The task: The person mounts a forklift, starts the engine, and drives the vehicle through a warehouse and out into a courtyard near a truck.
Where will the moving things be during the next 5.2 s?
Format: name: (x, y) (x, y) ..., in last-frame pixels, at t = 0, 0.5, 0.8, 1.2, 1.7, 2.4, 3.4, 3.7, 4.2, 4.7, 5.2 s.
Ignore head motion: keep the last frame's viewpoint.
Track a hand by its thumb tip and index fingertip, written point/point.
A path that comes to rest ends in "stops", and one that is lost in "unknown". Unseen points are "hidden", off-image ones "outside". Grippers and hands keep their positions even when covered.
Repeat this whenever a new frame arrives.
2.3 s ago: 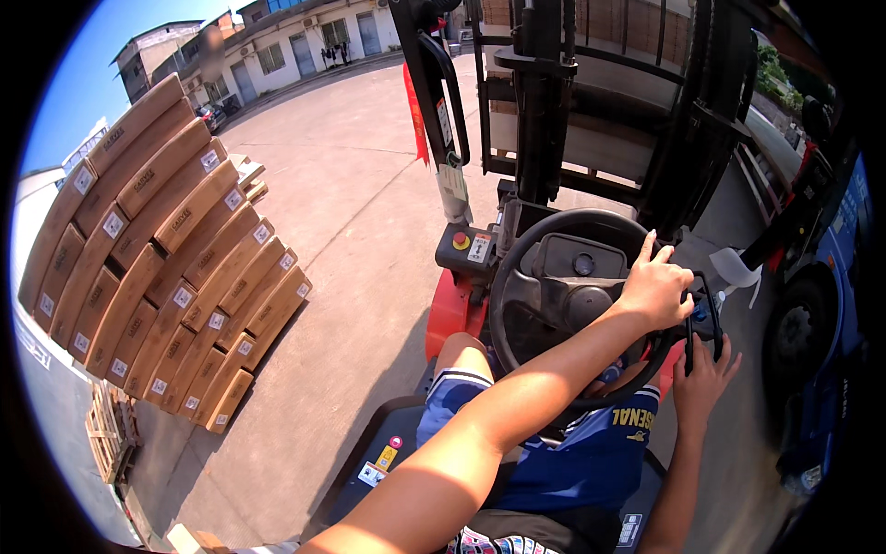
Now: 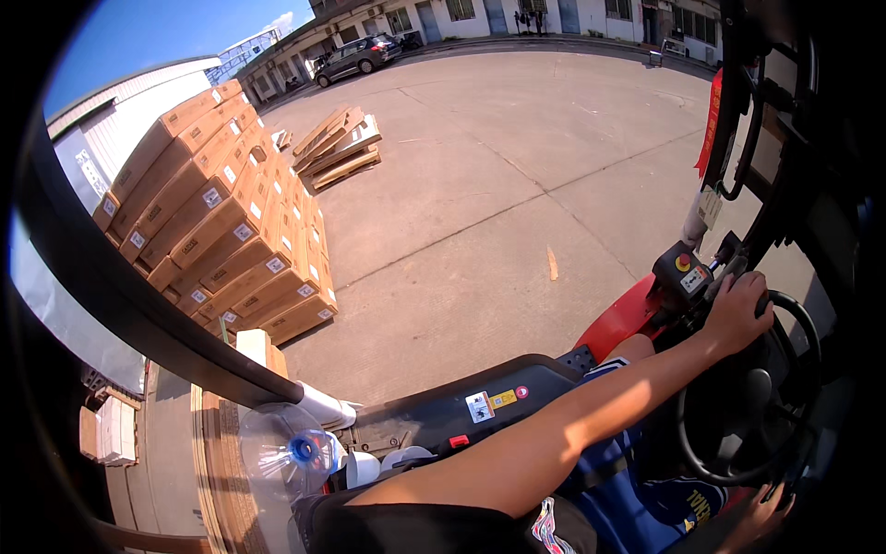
black steering wheel: (750, 388) (767, 349) (766, 354) (761, 350) (759, 342) (749, 310) (719, 244) (716, 231) (716, 211) (713, 191) (717, 175)
black hydraulic lift lever: hidden (795, 445) (798, 444) (800, 443) (797, 441) (789, 409) (758, 337) (754, 315) (748, 286) (739, 258) (739, 225)
black hydraulic tilt lever: hidden (809, 459) (809, 462) (809, 464) (806, 462) (796, 435) (765, 359) (759, 335) (750, 305) (742, 274) (739, 239)
left hand: (769, 311)/(762, 298) (805, 419)/(803, 408) (711, 427)/(718, 420) (714, 316)/(719, 311) (797, 259)/(791, 256) (812, 329)/(812, 320) (767, 284)/(769, 282) (761, 269)/(764, 268) (756, 244)/(759, 243) (751, 217)/(754, 217) (761, 171)/(766, 172)

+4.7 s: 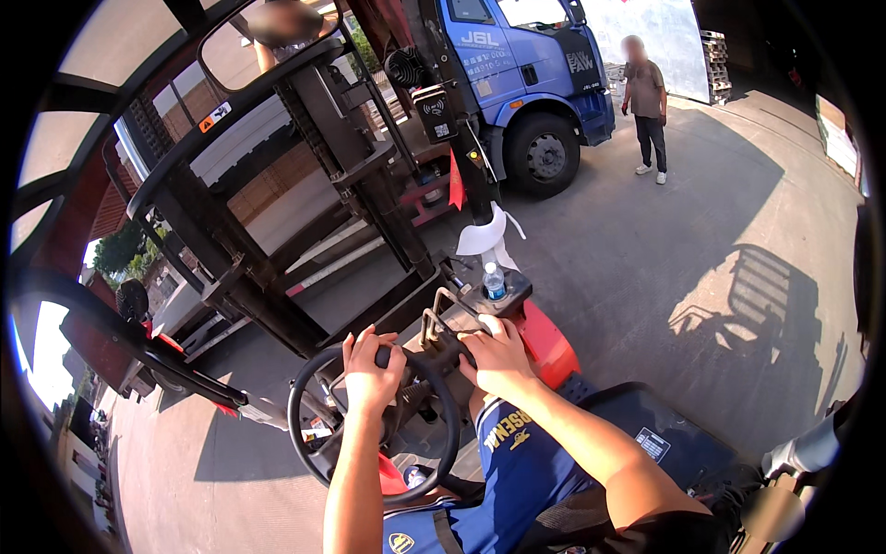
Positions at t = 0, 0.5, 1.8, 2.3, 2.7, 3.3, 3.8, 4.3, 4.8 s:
black steering wheel: (374, 422) (339, 429) (279, 415) (297, 398) (268, 403) (274, 394) (259, 398) (270, 387) (279, 389)
black hydraulic lift lever: (454, 341) (419, 352) (320, 361) stops
black hydraulic tilt lever: (475, 320) (444, 336) (339, 354) stops
left hand: (396, 348)/(391, 347) (326, 350)/(323, 345) (257, 402)/(260, 394) (260, 387)/(261, 380) (262, 389)/(262, 383) (266, 383)/(264, 378) (207, 393)/(218, 387) (264, 447)/(272, 446) (255, 440)/(263, 435)
right hand: (464, 356)/(463, 334) (436, 372)/(439, 354) (255, 389)/(256, 362) (224, 405)/(228, 391) (263, 368)/(284, 374) (242, 336)/(260, 346) (265, 433)/(283, 435) (218, 328)/(231, 326) (219, 335)/(232, 337)

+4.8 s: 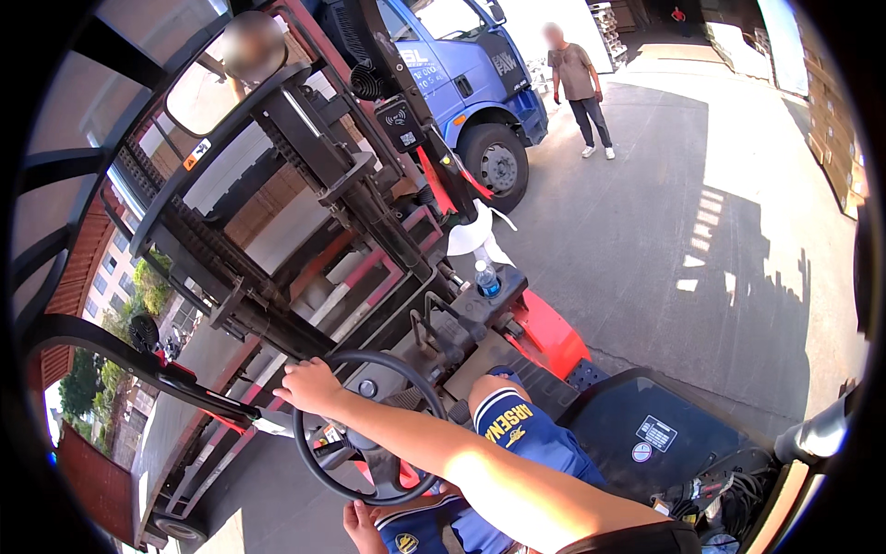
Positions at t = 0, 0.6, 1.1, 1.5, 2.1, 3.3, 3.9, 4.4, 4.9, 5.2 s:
black steering wheel: (371, 428) (371, 428) (381, 419) (384, 414) (386, 416) (374, 417) (380, 406) (395, 408) (400, 395) (408, 359)
left hand: (360, 501)/(361, 495) (335, 482)/(330, 475) (325, 450)/(314, 448) (344, 452)/(346, 453) (358, 465)/(362, 468) (341, 465)/(344, 467) (347, 465)/(354, 467) (351, 465)/(352, 464) (365, 465)/(361, 467) (365, 467)/(369, 469)
right hand: (280, 393)/(296, 391) (282, 394)/(295, 394) (349, 517)/(363, 505) (327, 499)/(337, 487) (415, 520)/(434, 500) (295, 380)/(301, 371) (418, 474)/(394, 451) (285, 416)/(284, 405) (324, 480)/(322, 478) (436, 348)/(431, 348)

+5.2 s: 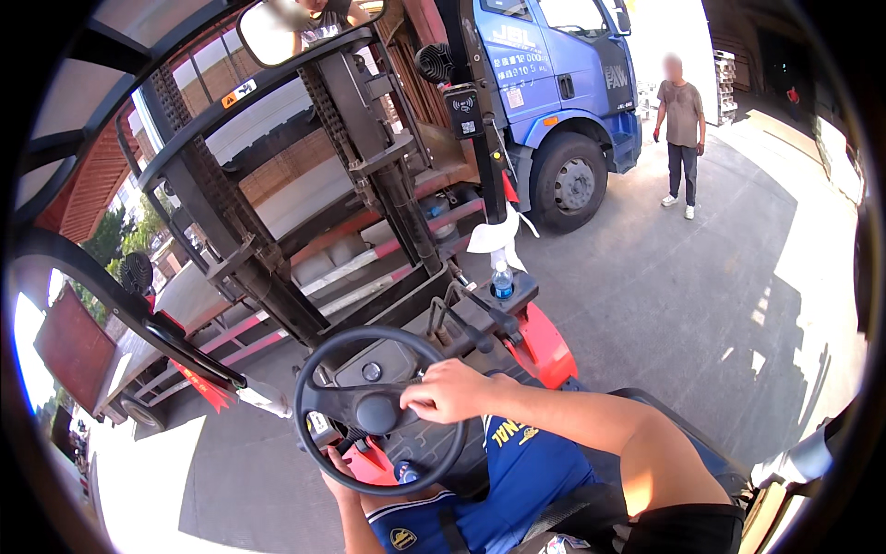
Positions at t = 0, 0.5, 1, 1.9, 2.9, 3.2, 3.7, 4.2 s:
black steering wheel: (381, 411) (389, 403) (385, 399) (378, 404) (357, 415) (349, 422) (334, 437) (314, 448)
left hand: (328, 447)/(332, 446) (331, 449)/(332, 450) (323, 437)/(322, 439) (319, 446)/(318, 447) (307, 442)/(307, 446) (302, 433)/(302, 435) (278, 412)/(283, 414) (377, 393)/(372, 382)
right hand: (407, 409)/(402, 407) (367, 506)/(369, 501) (273, 376)/(282, 359) (305, 494)/(315, 482) (261, 422)/(261, 417) (259, 392)/(260, 381) (301, 366)/(314, 361) (567, 463)/(571, 454)

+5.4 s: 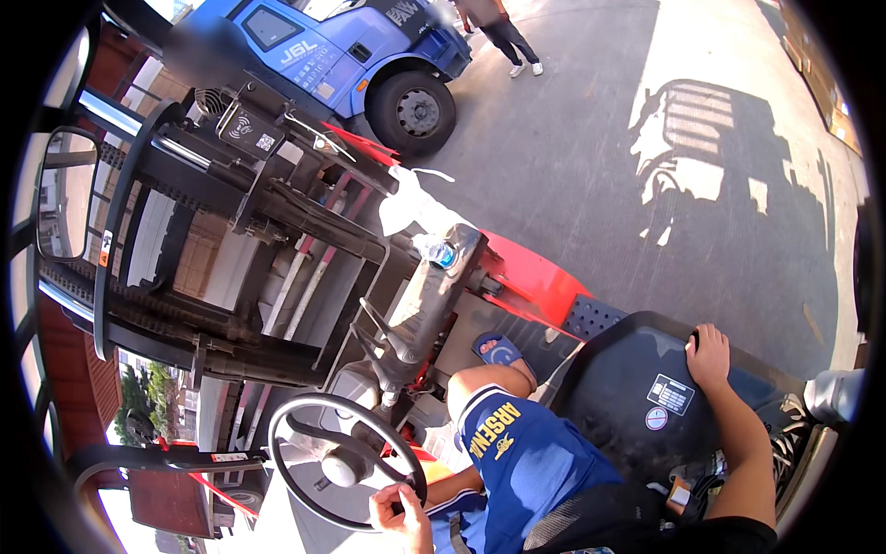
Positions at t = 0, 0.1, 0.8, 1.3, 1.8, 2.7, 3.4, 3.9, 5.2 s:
black steering wheel: (346, 463) (346, 463) (339, 450) (331, 453) (329, 448) (326, 451) (329, 454) (338, 439) (322, 454)
left hand: (400, 482)/(395, 485) (373, 508)/(368, 508) (318, 404)/(318, 404) (369, 503)/(360, 502) (361, 493)/(355, 491) (294, 485)/(298, 484) (377, 498)/(366, 491) (354, 431)/(347, 427) (266, 401)/(272, 401)
right hand: (694, 340)/(700, 332) (695, 338)/(700, 330) (700, 359)/(704, 336) (701, 361)/(706, 338) (698, 363)/(705, 340) (696, 365)/(704, 341) (695, 368)/(704, 343) stops

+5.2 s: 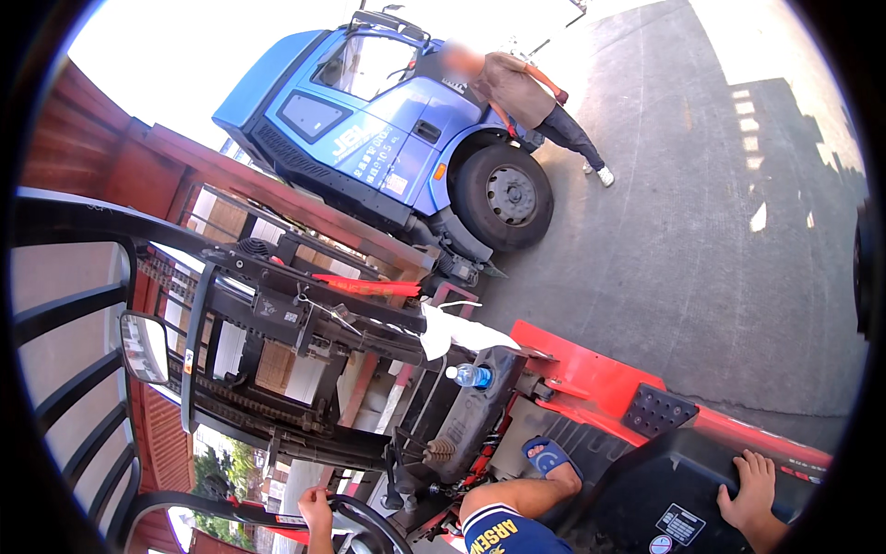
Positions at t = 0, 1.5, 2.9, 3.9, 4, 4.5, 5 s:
black steering wheel: (360, 533) (373, 541) (361, 541) (385, 535) (385, 537) (394, 530) (426, 517)
black hydraulic tilt lever: (408, 472) (408, 472) (408, 472) (408, 472) (408, 472) (407, 457) (408, 446)
left hand: (318, 489)/(324, 489) outside (409, 553)/(405, 540) (330, 497)/(327, 486) (329, 498)/(327, 487) (321, 510)/(333, 503) (378, 535)/(387, 534)
right hand: (725, 495)/(742, 463) (734, 475)/(746, 454) (729, 465)/(741, 446) (639, 458)/(633, 438) (587, 469)/(575, 451) (418, 503)/(392, 485) (426, 485)/(403, 471)

